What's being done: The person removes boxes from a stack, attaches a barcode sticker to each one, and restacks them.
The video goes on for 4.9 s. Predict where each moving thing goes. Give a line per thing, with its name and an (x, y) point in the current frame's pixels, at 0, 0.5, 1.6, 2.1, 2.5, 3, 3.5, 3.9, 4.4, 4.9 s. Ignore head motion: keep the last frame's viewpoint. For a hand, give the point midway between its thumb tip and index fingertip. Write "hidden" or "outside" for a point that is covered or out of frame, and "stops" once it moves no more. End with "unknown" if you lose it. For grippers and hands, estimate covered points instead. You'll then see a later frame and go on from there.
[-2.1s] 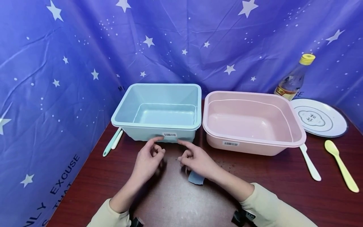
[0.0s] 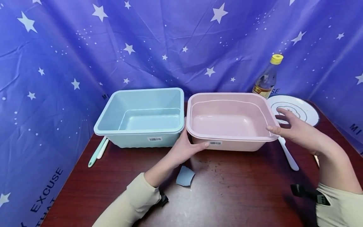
pink plastic tubs: (231, 121) (233, 121) (244, 119) (250, 105) (240, 96) (210, 92) (188, 91) (171, 89) (154, 89) (143, 89)
left hand: (202, 127) (201, 126) (203, 127) (197, 120) (183, 113) (160, 104) (142, 99) (127, 97) (110, 96) (99, 97)
right hand: (277, 117) (274, 125) (289, 123) (304, 118) (295, 113) (258, 101) (231, 95) (212, 92) (193, 90) (181, 93)

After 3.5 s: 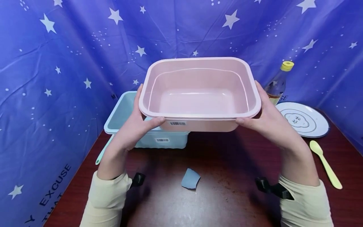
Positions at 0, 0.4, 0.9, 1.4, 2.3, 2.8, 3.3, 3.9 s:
pink plastic tubs: (200, 93) (182, 91) (166, 90) (155, 90) (147, 99) (150, 102) (151, 105) (152, 108)
left hand: (154, 100) (139, 97) (123, 96) (112, 96) (111, 103) (116, 109) (118, 113) (120, 116)
right hand: (243, 99) (223, 95) (205, 93) (193, 95) (183, 102) (182, 105) (181, 109) (181, 114)

